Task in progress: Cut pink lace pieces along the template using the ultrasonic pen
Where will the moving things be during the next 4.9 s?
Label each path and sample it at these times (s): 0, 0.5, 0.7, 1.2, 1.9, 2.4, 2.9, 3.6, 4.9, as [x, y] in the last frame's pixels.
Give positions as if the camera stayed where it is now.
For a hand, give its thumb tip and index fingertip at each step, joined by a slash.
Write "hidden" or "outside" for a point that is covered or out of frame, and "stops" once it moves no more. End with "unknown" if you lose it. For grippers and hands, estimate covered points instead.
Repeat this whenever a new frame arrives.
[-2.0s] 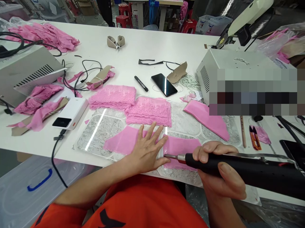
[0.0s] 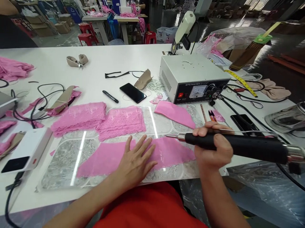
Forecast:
black ultrasonic pen: [238, 146] [241, 146] [242, 145] [242, 145] [241, 146] [235, 145] [234, 147] [225, 144] outside
left hand: [154, 160]/[156, 147] [169, 163]/[168, 147] [170, 163]/[170, 147] [171, 164]/[170, 147] [171, 162]/[172, 146] [172, 162]/[172, 146] [164, 168]/[164, 149] [157, 169]/[157, 150] [180, 184]/[184, 165]
right hand: [212, 136]/[213, 129] [217, 136]/[220, 130] [219, 136]/[222, 130] [219, 136]/[222, 130] [218, 137]/[221, 131] [211, 136]/[215, 133] [210, 137]/[214, 132] [202, 137]/[204, 132] [270, 166]/[265, 155]

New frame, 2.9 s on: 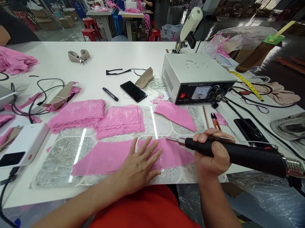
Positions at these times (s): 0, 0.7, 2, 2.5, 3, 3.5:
black ultrasonic pen: [237, 155] [221, 153] outside outside outside [286, 170]
pink lace piece with lining: [167, 154] [164, 155] [163, 150] stops
left hand: [161, 171]/[162, 151] [154, 171]/[155, 152] [177, 189]/[182, 169] [176, 188]/[183, 168] [176, 189]/[183, 169] [178, 192]/[182, 170]
right hand: [212, 143]/[216, 138] [203, 142]/[206, 137] [276, 178]/[271, 165] [271, 175]/[268, 162] [265, 172]/[263, 163] [250, 161]/[248, 153]

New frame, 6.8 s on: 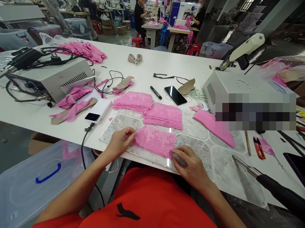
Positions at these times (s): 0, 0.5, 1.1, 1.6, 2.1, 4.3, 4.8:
pink lace piece with lining: [155, 141] [149, 138] [150, 141] [151, 142] [144, 97] hidden hidden
pink lace piece with lining: [155, 142] [148, 140] [150, 143] [151, 144] [145, 99] hidden hidden
left hand: [135, 134]/[135, 135] [131, 136]/[132, 134] [130, 137]/[131, 138] [128, 144]/[131, 142] [124, 88]/[126, 92] [155, 115]/[158, 114] [153, 113]/[156, 112]
right hand: [175, 157]/[171, 151] [169, 154]/[166, 155] [171, 155]/[166, 155] [169, 154]/[166, 155] [161, 89]/[163, 94] [159, 117]/[160, 112] unknown

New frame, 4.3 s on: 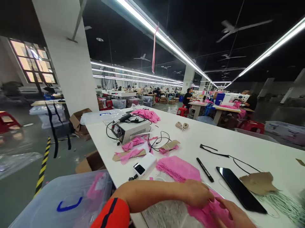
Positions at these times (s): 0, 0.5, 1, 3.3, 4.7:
sheer pink lace piece: [215, 206] [214, 198] [219, 200] [216, 194] [217, 206]
left hand: [209, 204]/[213, 203] [206, 198]/[209, 197] unknown

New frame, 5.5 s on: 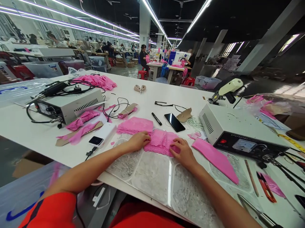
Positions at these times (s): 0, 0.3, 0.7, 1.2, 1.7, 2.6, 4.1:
sheer pink lace piece: [162, 139] [163, 139] [168, 138] [171, 137] [158, 170] [152, 171] [200, 184]
sheer pink lace piece: [162, 141] [163, 141] [169, 140] [172, 140] [159, 174] [148, 177] [166, 172]
left hand: [151, 142]/[150, 141] [151, 142]/[151, 141] [164, 148]/[160, 140] [160, 141]/[161, 139] [136, 170]/[138, 171] [133, 174]/[136, 175] [141, 170]/[144, 169]
right hand: [171, 148]/[170, 146] [173, 145]/[171, 147] [176, 141]/[175, 144] [181, 142]/[182, 147] [173, 187]/[171, 188] [156, 181]/[152, 183] [222, 191]/[223, 195]

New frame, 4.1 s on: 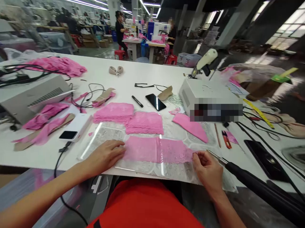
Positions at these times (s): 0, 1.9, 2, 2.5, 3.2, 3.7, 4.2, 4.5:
sheer pink lace piece: [175, 151] [189, 156] stops
sheer pink lace piece: [141, 149] [147, 142] stops
plain pink lining piece: hidden [192, 124] [191, 124] [189, 144] [191, 155] [196, 155] stops
left hand: [122, 154]/[126, 153] [188, 118]/[186, 115] [187, 120]/[185, 118] [179, 146]/[179, 149] [175, 155]/[174, 159] [177, 156]/[172, 158] [174, 162]/[175, 160] [173, 156]/[172, 161]
right hand: [193, 153]/[194, 155] [198, 137]/[197, 133] [195, 135]/[195, 131] [198, 148]/[193, 147] [201, 169]/[196, 160] [182, 159]/[180, 160] [183, 157]/[182, 161] [183, 158]/[182, 161]

